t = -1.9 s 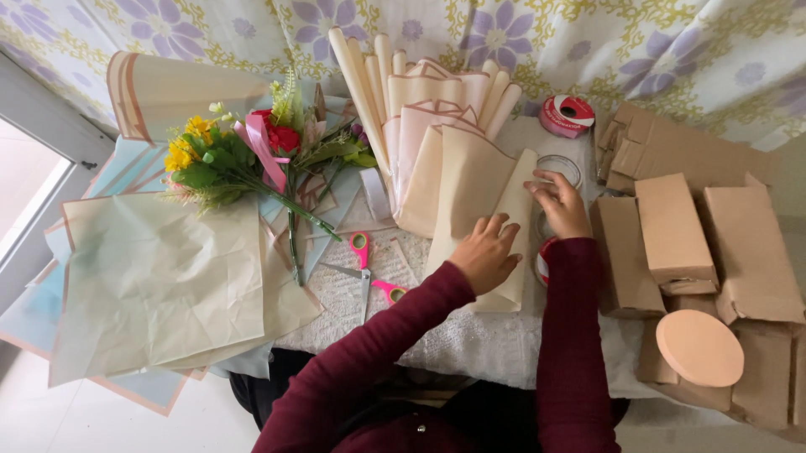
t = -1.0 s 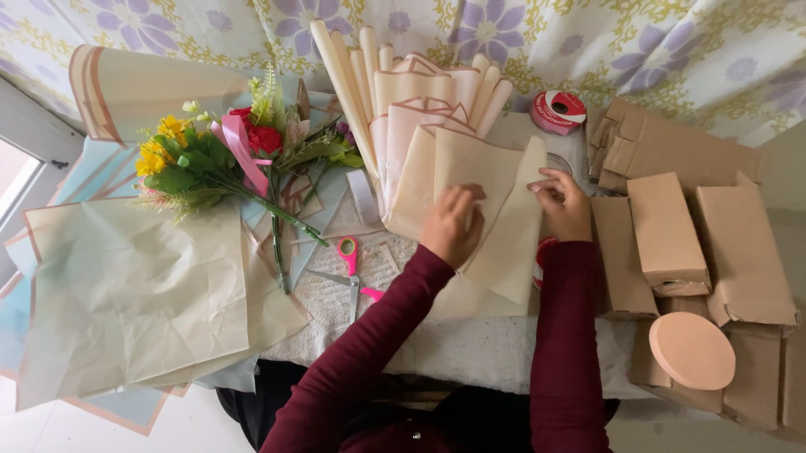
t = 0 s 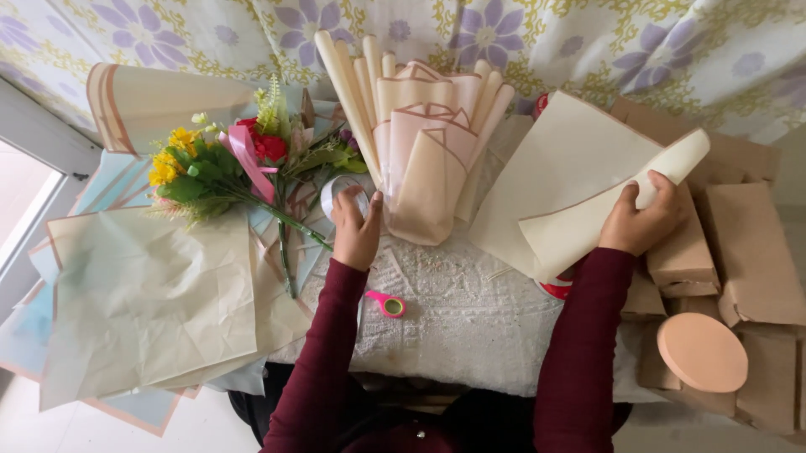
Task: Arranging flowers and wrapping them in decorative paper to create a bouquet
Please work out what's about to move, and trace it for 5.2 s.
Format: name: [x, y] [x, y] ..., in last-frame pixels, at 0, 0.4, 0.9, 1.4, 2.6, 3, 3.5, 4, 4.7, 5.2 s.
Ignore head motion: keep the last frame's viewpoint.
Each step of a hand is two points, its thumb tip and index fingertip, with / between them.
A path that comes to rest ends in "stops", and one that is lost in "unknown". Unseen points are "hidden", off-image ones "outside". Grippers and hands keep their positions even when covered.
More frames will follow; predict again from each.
cream wrapping paper sheet: [579, 191] [568, 200] [563, 188] stops
pink and cream folded paper bouquet wrap: [419, 145] [422, 144] [419, 142] [404, 120] [413, 115] [430, 129] [434, 159] [423, 161] [411, 153] [402, 153]
left hand: [378, 197]/[362, 195] [416, 177]/[384, 172] [417, 179]/[390, 179] [400, 186]/[375, 163] [383, 203]/[400, 205] [387, 194]/[411, 198] [422, 204]/[410, 192] [433, 213]/[406, 165] [425, 218]/[432, 182] [424, 218]/[429, 182]
right hand: [636, 187]/[652, 174] [580, 175]/[597, 156] [482, 193]/[469, 191] [482, 199]/[474, 195] [426, 266]/[411, 247] [435, 252]/[420, 233] [462, 220]/[452, 202] [453, 225]/[449, 200] [429, 207]/[434, 173] [436, 215]/[440, 178]

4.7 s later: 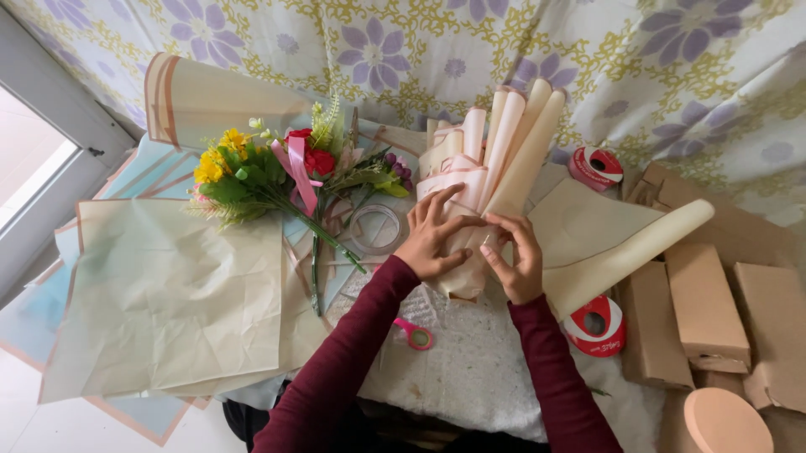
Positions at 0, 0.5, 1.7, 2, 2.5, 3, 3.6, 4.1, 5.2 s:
left hand: [471, 256]/[482, 222] [469, 255]/[480, 221] [470, 255]/[481, 221] [472, 256]/[483, 222] [475, 256]/[487, 222] [473, 253]/[494, 228] [469, 256]/[492, 227] [466, 255]/[497, 241] [468, 253]/[494, 227]
right hand: [479, 246]/[489, 213] [485, 256]/[492, 219] [498, 240]/[499, 230] [488, 244]/[495, 233] [496, 244]/[498, 242] [500, 248]/[497, 239] [508, 241]/[505, 235] [512, 238]/[499, 231] [502, 242]/[515, 221]

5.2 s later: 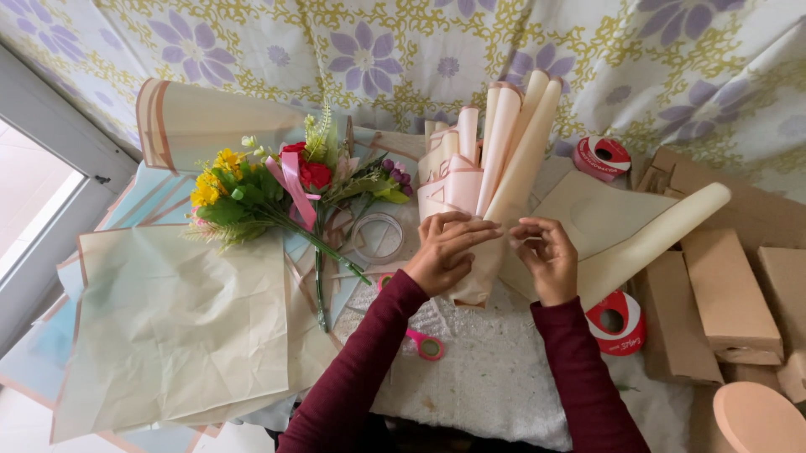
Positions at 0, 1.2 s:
left hand: [474, 258]/[499, 230] [472, 264]/[484, 216]
right hand: [509, 244]/[521, 222] [502, 250]/[511, 239]

